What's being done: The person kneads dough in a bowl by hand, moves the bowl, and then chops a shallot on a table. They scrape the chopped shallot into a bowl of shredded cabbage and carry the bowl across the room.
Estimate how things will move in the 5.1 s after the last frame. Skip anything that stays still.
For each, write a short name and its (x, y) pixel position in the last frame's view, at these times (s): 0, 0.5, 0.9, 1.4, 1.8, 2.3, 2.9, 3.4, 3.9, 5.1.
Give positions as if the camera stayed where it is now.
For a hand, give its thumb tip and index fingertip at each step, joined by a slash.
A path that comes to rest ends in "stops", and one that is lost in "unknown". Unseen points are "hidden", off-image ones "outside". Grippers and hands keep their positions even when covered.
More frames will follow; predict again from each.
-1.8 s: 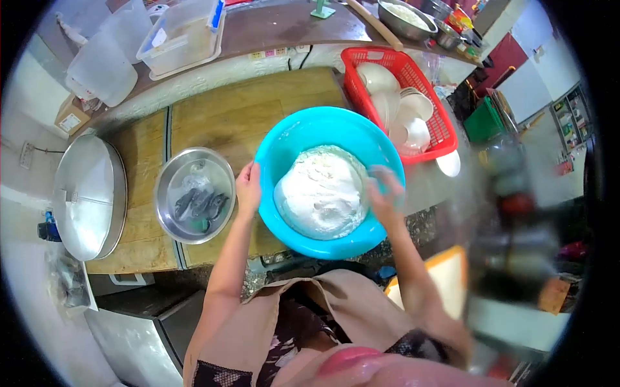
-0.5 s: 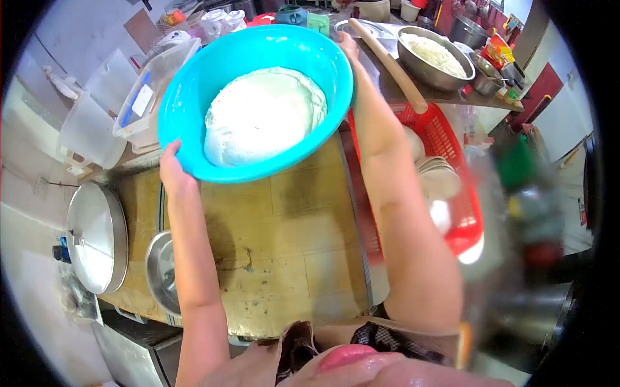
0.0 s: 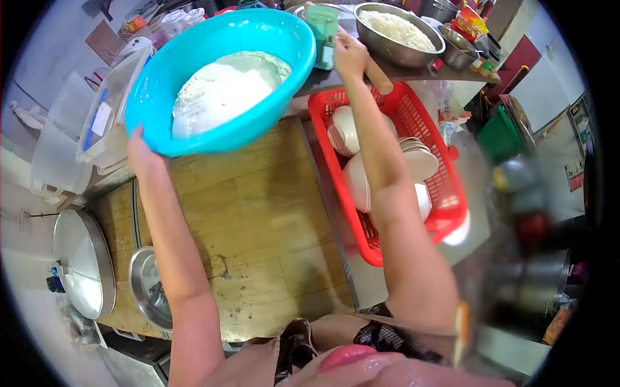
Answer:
turquoise plastic basin of flour: (223, 83) (258, 47) (377, 20) stops
mint green plastic stand: (323, 35) (340, 50) (328, 85) (462, 71) stops
steel bowl of shredded cabbage: (398, 35) (398, 35) (398, 35) (408, 32) (428, 64) (440, 122) (315, 259) (349, 258) (338, 267) (415, 280)
shallow steel bowl with dark scraps: (150, 288) (150, 288) (150, 288) (150, 288) (150, 288) (150, 288) (150, 288) (213, 213) (220, 199) (493, 113)
left hand: (137, 120)/(144, 118) (219, 61)/(213, 68) (237, 131)/(237, 132) (308, 231)/(304, 230) (318, 241)/(316, 239) (301, 260)/(297, 255) (242, 298)/(244, 271) (201, 281)/(209, 268) (204, 249)/(206, 247) (509, 142)/(503, 140)
right hand: (334, 38)/(337, 36) (335, 52)/(359, 48) (347, 91)/(375, 77) (431, 48)/(431, 54) (467, 96)/(466, 98) (463, 192)/(454, 183) (367, 309)/(365, 294) (375, 299)/(375, 299) (373, 299)/(368, 298) (502, 288)/(498, 284)

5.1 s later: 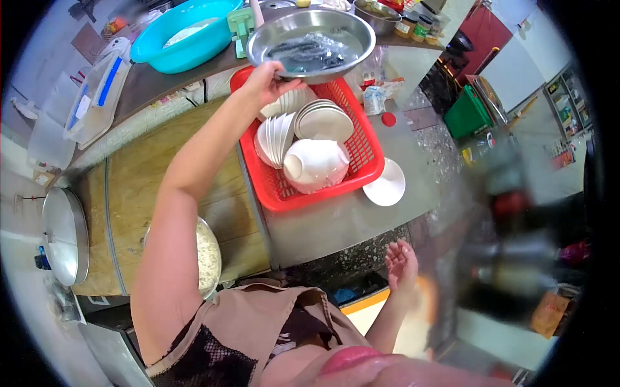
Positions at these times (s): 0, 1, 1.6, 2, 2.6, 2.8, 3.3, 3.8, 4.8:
steel bowl of shredded cabbage: (201, 256) (201, 256) (182, 255) (186, 253) (356, 199) (421, 176) (478, 157) (478, 90) outside
shallow steel bowl with dark scraps: (310, 45) (290, 23) stops
left hand: (286, 69)/(294, 69) (124, 145)/(127, 132) (152, 281)/(158, 273) (163, 280)/(163, 280) (324, 241)/(324, 240) (405, 199)/(398, 196) (477, 154)/(473, 155) (478, 84)/(474, 86) outside
right hand: (406, 247)/(401, 242) (336, 194)/(326, 191) (198, 239)/(200, 227) (214, 252)/(218, 242) (413, 195)/(409, 189) (462, 182)/(459, 180) (501, 164)/(501, 167) (495, 95)/(497, 98) outside

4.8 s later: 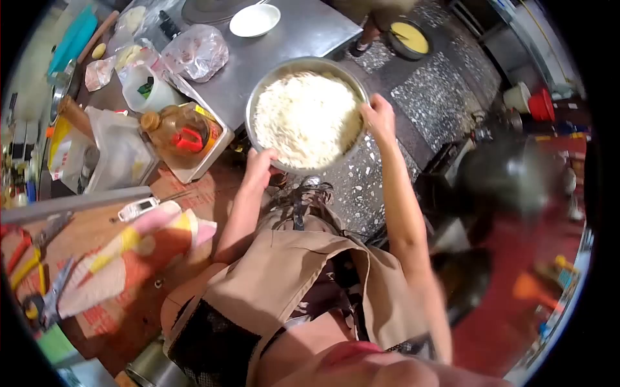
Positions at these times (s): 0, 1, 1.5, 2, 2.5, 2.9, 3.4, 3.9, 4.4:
steel bowl of shredded cabbage: (308, 115) (182, 30) hidden hidden hidden hidden hidden hidden hidden
left hand: (275, 154)/(276, 142) (177, 15)/(205, 33) (203, 63)/(190, 73) (202, 78)/(189, 89) (199, 87)/(187, 98) unknown
right hand: (363, 105)/(369, 109) (364, 299)/(361, 296) (386, 308)/(386, 303) (389, 305)/(388, 301) (387, 309)/(386, 306) (384, 311)/(382, 307) (386, 312)/(384, 308) (386, 312)/(383, 308) (386, 308)/(384, 303)

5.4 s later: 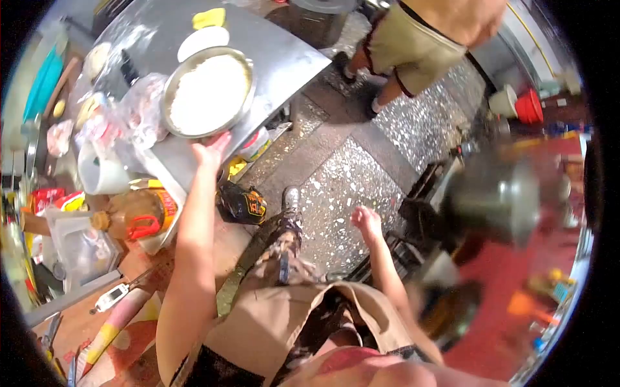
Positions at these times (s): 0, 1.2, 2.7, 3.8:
steel bowl of shredded cabbage: (207, 92) (237, 87) stops
left hand: (186, 136)/(204, 133) (296, 168)/(291, 169) (160, 71)/(145, 91) (101, 155)/(102, 158)
right hand: (362, 207)/(356, 211) (267, 31)/(267, 35) (193, 19)/(190, 25) (26, 135)/(21, 150)

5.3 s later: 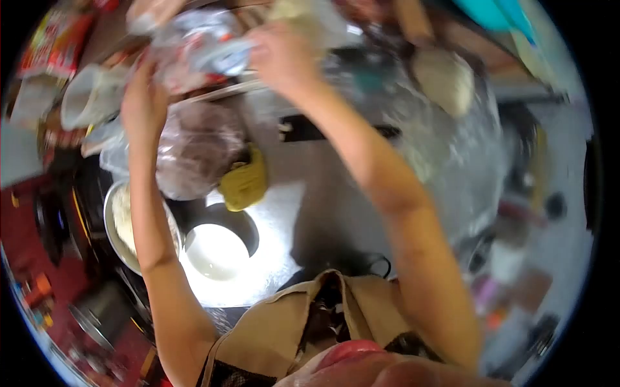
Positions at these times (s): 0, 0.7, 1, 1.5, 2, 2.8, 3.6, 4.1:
peeled purple shallot: hidden (303, 236) (304, 232) (306, 226) (314, 231) (313, 230) (318, 237) (316, 240)
dark-bladed cleaver: (325, 129) (325, 129) (329, 105) (340, 211) (335, 242) (314, 249) (311, 253) (311, 255)
left hand: (166, 79)/(164, 58) (307, 224)/(296, 211) (313, 226)/(313, 215) (306, 227)/(301, 214) (317, 235)/(306, 219) (309, 235)/(308, 223) (313, 241)/(314, 232) (313, 244)/(314, 235)
right hand: (254, 51)/(254, 33) (329, 154)/(329, 147) (352, 112)/(351, 101) (358, 213)/(364, 206) (355, 238)/(364, 236) (340, 238)/(346, 234) (340, 243)/(347, 238) (337, 245)/(344, 242)

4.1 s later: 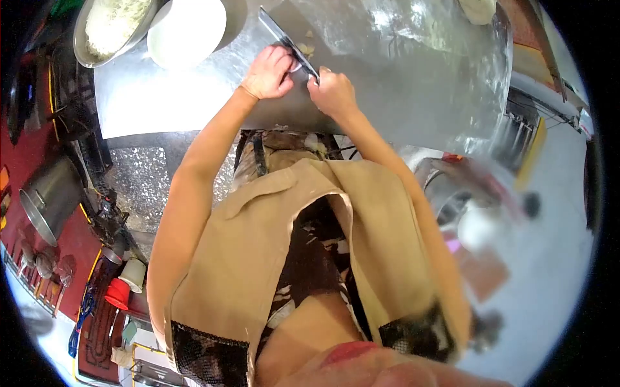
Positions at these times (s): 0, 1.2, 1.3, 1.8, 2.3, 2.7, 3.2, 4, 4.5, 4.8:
peeled purple shallot: (294, 64) (289, 64) (291, 66) (284, 65) (281, 64) (283, 66) (278, 67) (276, 66) (271, 65) (269, 63)
dark-bladed cleaver: (288, 43) (281, 42) (286, 46) (277, 44) (274, 45) (276, 48) (272, 48) (272, 52) (265, 47) (274, 53)
left hand: (287, 78)/(291, 64) (280, 75)/(284, 61) (281, 77)/(285, 62) (277, 75)/(280, 62) (270, 74)/(274, 62) (274, 75)/(278, 63) (273, 74)/(275, 63) (266, 72)/(269, 64) (266, 70)/(268, 63) (265, 67)/(267, 60)
right hand: (316, 81)/(324, 83) (308, 79)/(315, 79) (311, 83)/(319, 84) (304, 81)/(312, 82) (299, 82)/(306, 81) (302, 86)/(311, 85) (299, 84)/(306, 84) (298, 88)/(306, 88) (291, 86)/(298, 86) (298, 91)/(304, 90)

